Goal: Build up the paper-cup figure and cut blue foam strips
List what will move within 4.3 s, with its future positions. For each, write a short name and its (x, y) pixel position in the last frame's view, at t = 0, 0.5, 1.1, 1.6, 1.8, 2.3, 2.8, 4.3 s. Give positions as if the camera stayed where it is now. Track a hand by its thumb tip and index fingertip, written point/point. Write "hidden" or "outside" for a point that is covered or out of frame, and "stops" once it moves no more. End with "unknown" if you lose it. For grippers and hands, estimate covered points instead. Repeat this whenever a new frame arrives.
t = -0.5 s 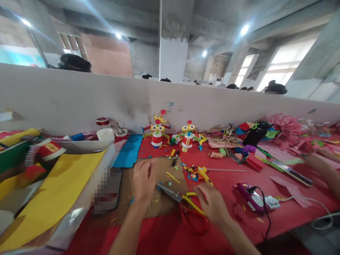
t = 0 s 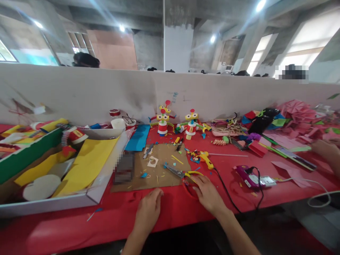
scissors with red and yellow handles: (183, 175) (191, 174) (195, 174) stops
long blue foam strip: (138, 139) (138, 139) (138, 139) (138, 139) (138, 139) (139, 140) (152, 157) (156, 207)
left hand: (158, 195)/(163, 198) (158, 199)/(163, 200) (158, 184)/(163, 181) (144, 158)/(148, 153) (140, 155)/(142, 155) (135, 153)/(138, 151) (142, 179)/(151, 170) (110, 227)/(114, 224)
right hand: (196, 186)/(189, 176) (204, 185)/(199, 177) (204, 187)/(200, 177) (202, 188)/(201, 179) (202, 189)/(199, 182) (161, 168)/(154, 167) (164, 166)/(171, 150) (188, 218)/(182, 212)

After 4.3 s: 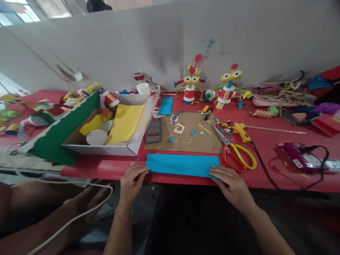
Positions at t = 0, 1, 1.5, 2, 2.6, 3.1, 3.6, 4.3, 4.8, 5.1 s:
long blue foam strip: (182, 165) (180, 162) (179, 160) (178, 158) (182, 160) (183, 159) (180, 159) stops
left hand: (147, 172)/(149, 171) (142, 152)/(131, 139) (141, 149)/(117, 142) (149, 172)/(157, 164) (154, 166)/(158, 155) (156, 162)/(158, 156) (154, 166)/(160, 160) (175, 188)/(179, 167) (157, 181)/(159, 163) (191, 190)/(187, 166)
right hand: (214, 179)/(208, 174) (213, 175)/(208, 164) unknown

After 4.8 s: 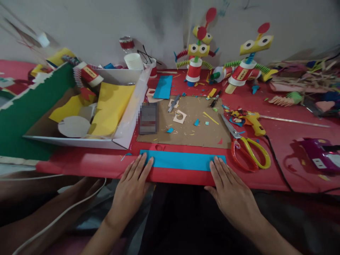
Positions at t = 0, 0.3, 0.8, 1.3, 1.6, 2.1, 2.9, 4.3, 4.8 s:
scissors with red and yellow handles: (237, 137) (237, 137) (237, 137) (237, 137) (237, 137) (237, 137) (237, 137) (240, 101) (213, 104)
long blue foam strip: (183, 161) (181, 158) (184, 158) (197, 185) (201, 196) (211, 172) (191, 101) (183, 92) (165, 129)
left hand: (152, 179)/(154, 159) (192, 191)/(188, 164) (139, 177)/(137, 171) (184, 183)/(186, 166) (211, 202)/(207, 173) (212, 132)/(209, 130) (202, 106)/(195, 104) (200, 121)/(203, 112) (191, 99)/(198, 101)
right hand: (206, 185)/(211, 163) (200, 186)/(197, 166) (207, 185)/(204, 169) (220, 190)/(206, 182) (229, 201)/(211, 191) (222, 141)/(219, 121) (204, 124)/(201, 133) (225, 109)/(233, 94) (201, 107)/(206, 99)

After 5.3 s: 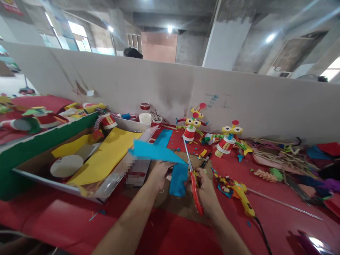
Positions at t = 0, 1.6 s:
scissors with red and yellow handles: (192, 176) (184, 185)
right hand: (186, 182)/(190, 171) (191, 189)/(178, 197)

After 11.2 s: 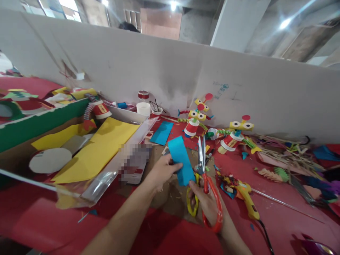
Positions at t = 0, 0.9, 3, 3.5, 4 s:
scissors with red and yellow handles: (202, 174) hidden (193, 179) stops
long blue foam strip: (181, 161) (162, 143) (174, 148) (173, 156) (175, 153)
left hand: (187, 164)/(185, 163) (166, 145)/(162, 140) (179, 159)/(170, 138) (177, 155)/(171, 138) (177, 156)/(169, 138)

